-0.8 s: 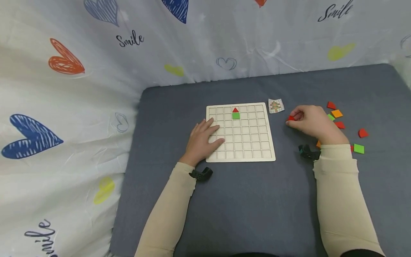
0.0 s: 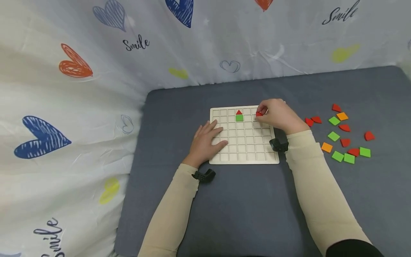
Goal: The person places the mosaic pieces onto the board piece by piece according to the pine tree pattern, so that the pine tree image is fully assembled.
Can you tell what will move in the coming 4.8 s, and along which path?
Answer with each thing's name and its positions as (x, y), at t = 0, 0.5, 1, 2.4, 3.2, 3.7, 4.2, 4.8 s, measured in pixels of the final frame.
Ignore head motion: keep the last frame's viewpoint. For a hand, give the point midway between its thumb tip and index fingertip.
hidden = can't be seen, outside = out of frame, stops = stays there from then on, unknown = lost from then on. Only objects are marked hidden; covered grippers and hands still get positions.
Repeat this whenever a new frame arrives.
red quarter-circle tile: (259, 114) (248, 117) stops
right hand: (257, 116) (245, 120) (243, 120) (248, 121) (270, 113) (289, 112) (305, 115) (308, 119)

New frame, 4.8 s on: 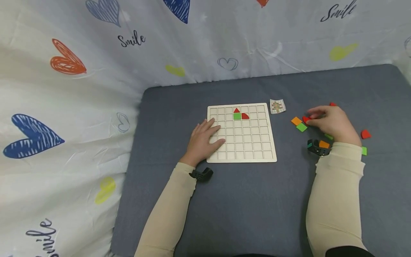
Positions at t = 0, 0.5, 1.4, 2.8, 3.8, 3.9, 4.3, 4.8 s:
red quarter-circle tile: (306, 120) (304, 120) (300, 124) (272, 117) (234, 116) (230, 115) stops
right hand: (306, 118) (300, 122) (299, 126) (269, 120) (233, 118) (230, 118) (226, 118) (225, 119)

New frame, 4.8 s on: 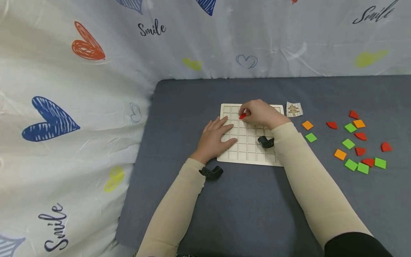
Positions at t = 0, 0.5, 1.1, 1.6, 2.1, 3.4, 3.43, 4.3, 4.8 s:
orange square tile: (308, 125) (308, 125) (308, 125) (308, 125) hidden (306, 126) (306, 126) (295, 126) (265, 123)
right hand: (240, 119) (240, 119) (243, 120) (256, 124) (279, 124) (304, 125) (304, 125) (292, 127) (264, 125)

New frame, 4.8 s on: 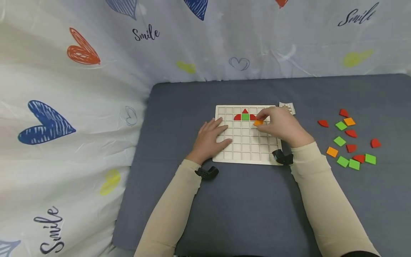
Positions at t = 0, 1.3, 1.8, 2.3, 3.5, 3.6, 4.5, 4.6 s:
orange square tile: (258, 123) (246, 125) stops
right hand: (257, 124) (245, 126) (243, 127) (244, 127) (268, 131) (270, 130) (291, 132) (293, 132)

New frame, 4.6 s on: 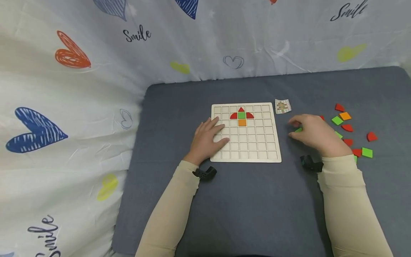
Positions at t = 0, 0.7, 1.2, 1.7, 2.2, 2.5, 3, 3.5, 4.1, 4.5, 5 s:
green square tile: (299, 130) (300, 131) (294, 132) (286, 130) (275, 128) (267, 129) (254, 125) (241, 124) (233, 123) stops
right hand: (289, 129) (297, 131) (292, 133) (284, 132) (273, 129) (265, 129) (252, 125) (239, 125) (233, 124) stops

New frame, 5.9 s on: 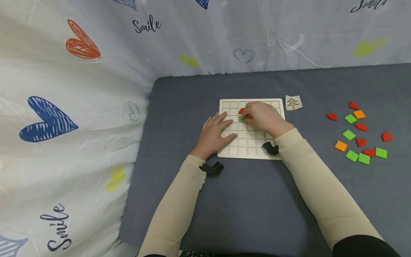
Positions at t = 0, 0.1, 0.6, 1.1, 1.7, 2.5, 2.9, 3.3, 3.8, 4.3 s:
right hand: (242, 120) (242, 121) (244, 123) (249, 125) (262, 127) (290, 128) (306, 123) (322, 121) (344, 124) (356, 130)

